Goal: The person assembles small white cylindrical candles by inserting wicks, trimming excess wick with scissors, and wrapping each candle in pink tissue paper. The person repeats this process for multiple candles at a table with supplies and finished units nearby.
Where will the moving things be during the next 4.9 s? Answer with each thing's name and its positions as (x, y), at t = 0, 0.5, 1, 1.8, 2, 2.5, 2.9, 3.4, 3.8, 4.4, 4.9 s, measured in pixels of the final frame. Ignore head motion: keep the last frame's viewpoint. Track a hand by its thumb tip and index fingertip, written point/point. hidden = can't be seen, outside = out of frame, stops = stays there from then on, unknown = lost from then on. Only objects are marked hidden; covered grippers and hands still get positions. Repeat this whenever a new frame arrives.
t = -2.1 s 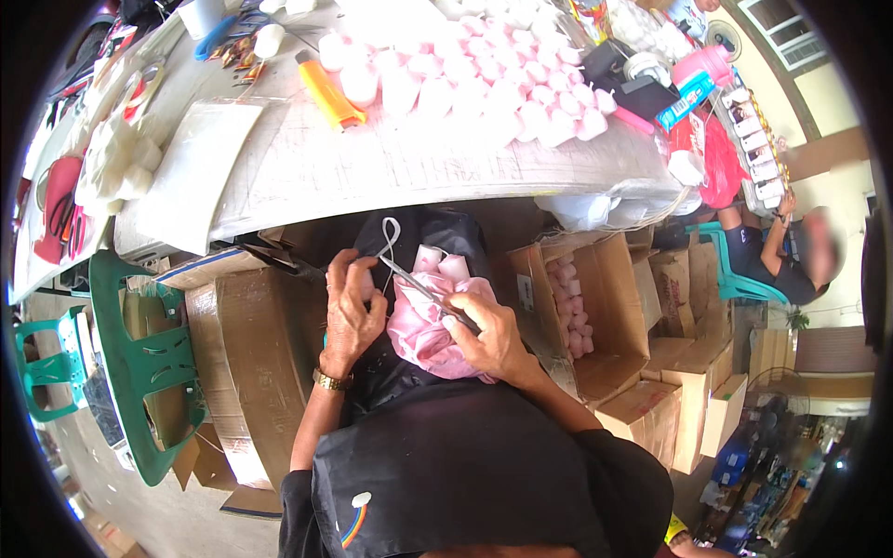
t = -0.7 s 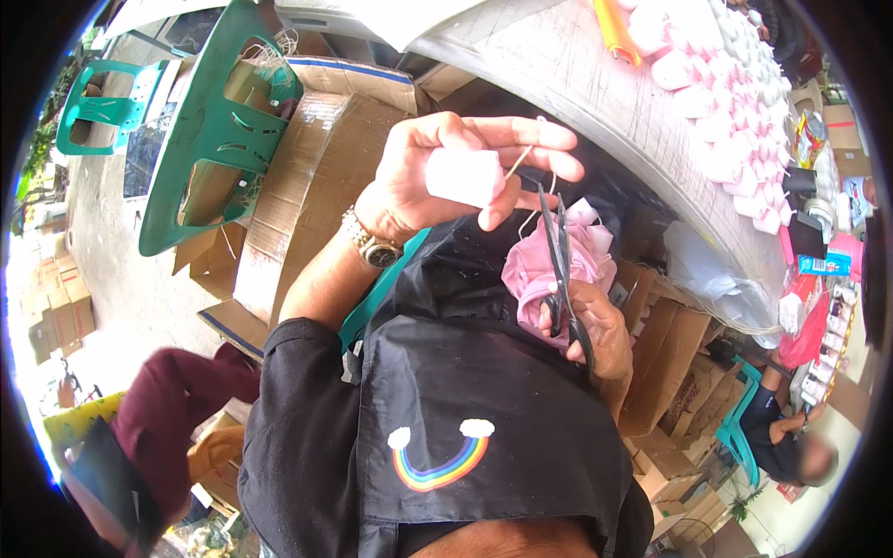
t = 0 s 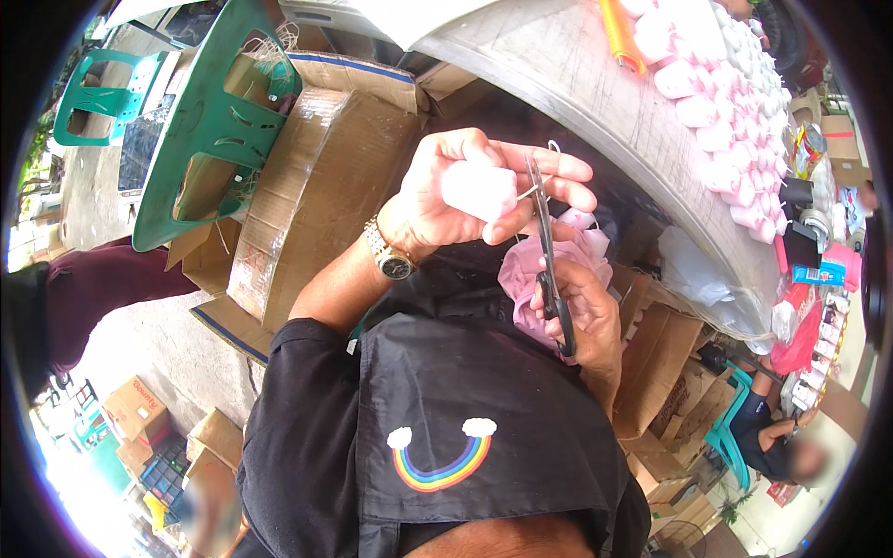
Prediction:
black-handled scissors: (548, 265) (547, 263) (638, 122) (600, 69) (627, 93) stops
small pale pink candle: (479, 190) (476, 193) (493, 200) (506, 217) (511, 218) (550, 157) (620, 8) stops
white wick string: (550, 167) (549, 164) (522, 169) (528, 175) (529, 175) (515, 154) (517, 172) (530, 174) (593, 222) (602, 229) (603, 218)
left hand: (485, 144)/(584, 173) (470, 146)/(581, 179) (492, 163)/(556, 175) (510, 180)/(566, 191) (513, 181)/(567, 191) (506, 148)/(557, 163) (533, 216)/(553, 217) (539, 199)/(558, 181) (573, 234)/(597, 164) (591, 225)/(603, 220) (598, 233)/(593, 231)
right hand: (538, 321)/(543, 263) (534, 323)/(540, 268) (648, 183)/(660, 140) (632, 107)/(627, 73) (653, 147)/(659, 116) (548, 185)/(564, 128) (637, 18)/outside (579, 201)/(578, 166) (597, 223)/(612, 192) (609, 232)/(621, 238) (608, 229)/(624, 208)

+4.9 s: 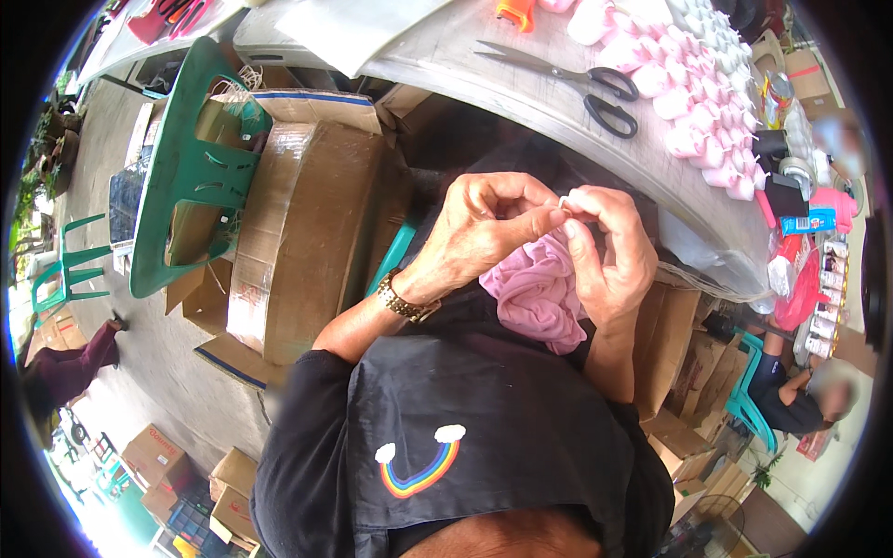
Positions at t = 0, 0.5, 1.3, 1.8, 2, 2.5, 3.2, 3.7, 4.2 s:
white wick string: (564, 204) (554, 190) (558, 192) (556, 195) (562, 205) (563, 213) (557, 218) (590, 228) (605, 282)
left hand: (561, 220)/(557, 219) (549, 216)/(543, 213) (541, 192)/(544, 190) (542, 204)/(542, 196) (537, 209)/(545, 203) (540, 218)/(554, 210) (541, 207)/(542, 206) (551, 240)/(543, 231) (522, 267)/(532, 255)
right hand: (572, 214)/(580, 190) (569, 208)/(566, 192) (562, 193)/(565, 188) (562, 195)/(566, 190) (567, 195)/(573, 196) (574, 198)/(578, 201) (573, 214)/(572, 204) (642, 246)/(652, 242) (719, 324)/(730, 315)

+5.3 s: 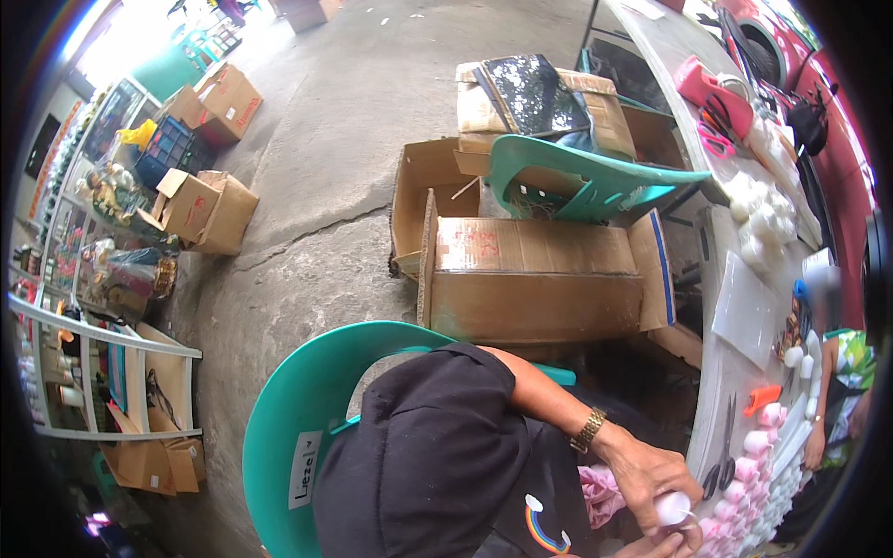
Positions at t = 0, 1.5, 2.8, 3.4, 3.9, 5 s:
small pale pink candle: (673, 508) (675, 463) (655, 484) (671, 466) (710, 477) (623, 506)
pink cloth: (601, 492) (581, 551) outside outside outside (622, 543)
white wick string: hidden hidden (616, 495) (615, 484) (659, 500) (641, 515)
left hand: (644, 533)/(666, 511) (673, 480)/(680, 478) (646, 497)/(664, 499) (671, 485)/(676, 474) (700, 500)/(732, 466) (613, 512)/(652, 514)
right hand: (675, 522)/(683, 520) (603, 545)/(615, 550) outside outside/(638, 549) (621, 547)/(629, 531) (634, 540)/(644, 535)

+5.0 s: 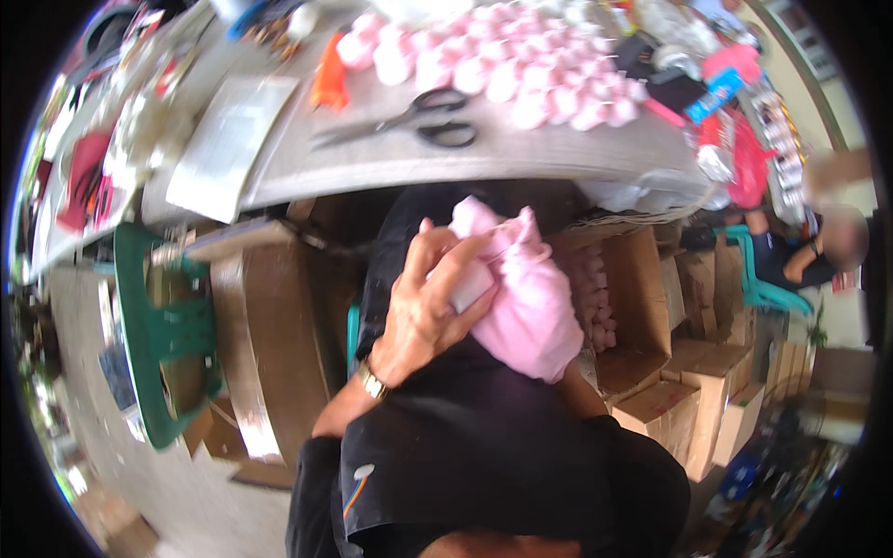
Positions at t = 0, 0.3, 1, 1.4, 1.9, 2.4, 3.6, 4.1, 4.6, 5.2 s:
small pale pink candle: (470, 286) (463, 285) (461, 298) (474, 289) (412, 265) (427, 298) (435, 313) (381, 246) (402, 250) (392, 252)
pink cloth: (523, 293) (516, 298) (521, 290) (526, 305) (508, 292) (523, 288) (530, 298) (540, 301) (456, 291) (472, 313)
white wick string: (483, 260) (492, 259) hidden hidden hidden hidden hidden (406, 262) hidden hidden
left hand: (486, 288)/(484, 240) (479, 289)/(470, 251) (478, 326)/(477, 270) (498, 325)/(484, 254) (454, 272)/(433, 236) (471, 309)/(460, 298) (465, 339)/(457, 335) (383, 243)/(400, 238) (405, 241)/(417, 247) (406, 256)/(422, 265)
right hand: (520, 273)/(516, 252) (515, 273)/(511, 255) (506, 274)/(502, 258) (490, 277)/(488, 264) (489, 284)/(486, 267) (494, 289)/(492, 274) (499, 283)/(497, 267) (502, 285)/(498, 262) (479, 344)/(464, 327) (346, 255)/(316, 215)

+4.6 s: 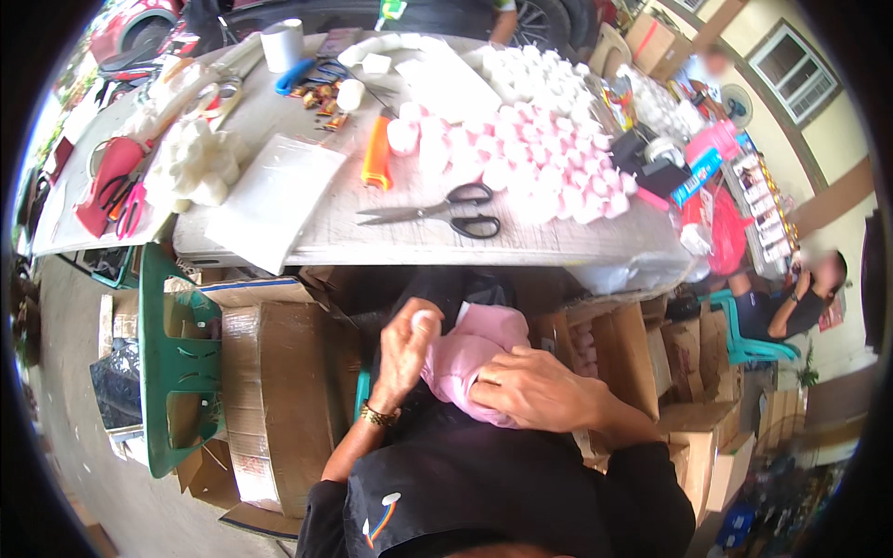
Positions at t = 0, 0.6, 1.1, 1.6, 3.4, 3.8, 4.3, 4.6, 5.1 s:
black-handled scissors: (438, 211) (438, 211) (431, 237) (614, 279) (430, 358) (442, 381) (465, 473) (453, 448) (590, 455)
small pale pink candle: (424, 322) (416, 323) (409, 323) (492, 329) hidden hidden (384, 332) (366, 336) (399, 358)
white wick string: hidden hidden hidden hidden hidden hidden hidden (389, 345) (428, 355)
left hand: (428, 314)/(436, 320) (426, 328)/(437, 337) (427, 319)/(424, 313) (510, 332)/(496, 320) (416, 330)/(404, 307) (399, 325)/(388, 305) (397, 327)/(389, 310) (368, 318)/(378, 310) (388, 336)/(407, 333)
right hand: (492, 405)/(479, 391) (402, 321)/(383, 285) (434, 254)/(441, 234) (582, 294)/(578, 282) (439, 399)/(408, 364) (467, 417)/(418, 402) (479, 462)/(445, 451) (484, 444)/(454, 441) (607, 443)/(563, 437)

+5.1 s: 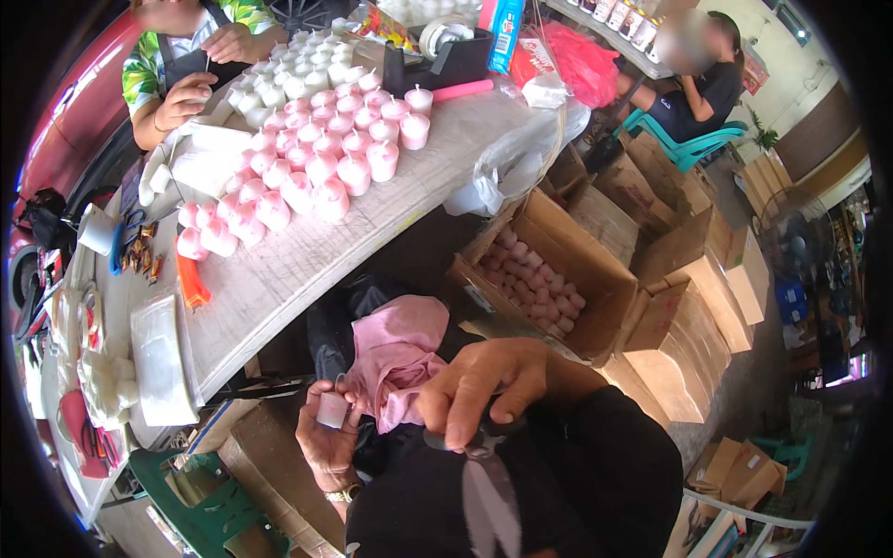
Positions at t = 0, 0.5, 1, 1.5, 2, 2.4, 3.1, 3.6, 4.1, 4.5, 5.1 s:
black-handled scissors: (481, 460) (472, 486) (369, 366) (403, 369) (379, 372) (381, 366) (344, 313) (258, 271) stops
small pale pink candle: (332, 410) (337, 414) (298, 403) (314, 398) (319, 403) (316, 402) (326, 398) (343, 389) (292, 339) (217, 258) (232, 254)
white wick string: (354, 391) (360, 399) (296, 354) (324, 358) (329, 367) (324, 365) (332, 360) hidden hidden hidden hidden
left hand: (311, 399)/(324, 385) (319, 400)/(332, 387) (265, 388)/(297, 338) (290, 382)/(328, 331) (292, 384)/(334, 331) (288, 382)/(330, 330) (302, 383)/(337, 332) (317, 372)/(343, 331) (328, 372)/(336, 341) (354, 372)/(352, 363) (343, 372)/(323, 340)
right hand: (509, 428)/(449, 448) (508, 451)/(450, 479) (440, 403)/(365, 378) (450, 398)/(410, 368) (420, 403)/(387, 370) (420, 397)/(386, 368) (390, 329)/(352, 303) (308, 297)/(279, 286) (312, 339)/(275, 325) (261, 294)/(238, 291) (361, 387)/(354, 377)

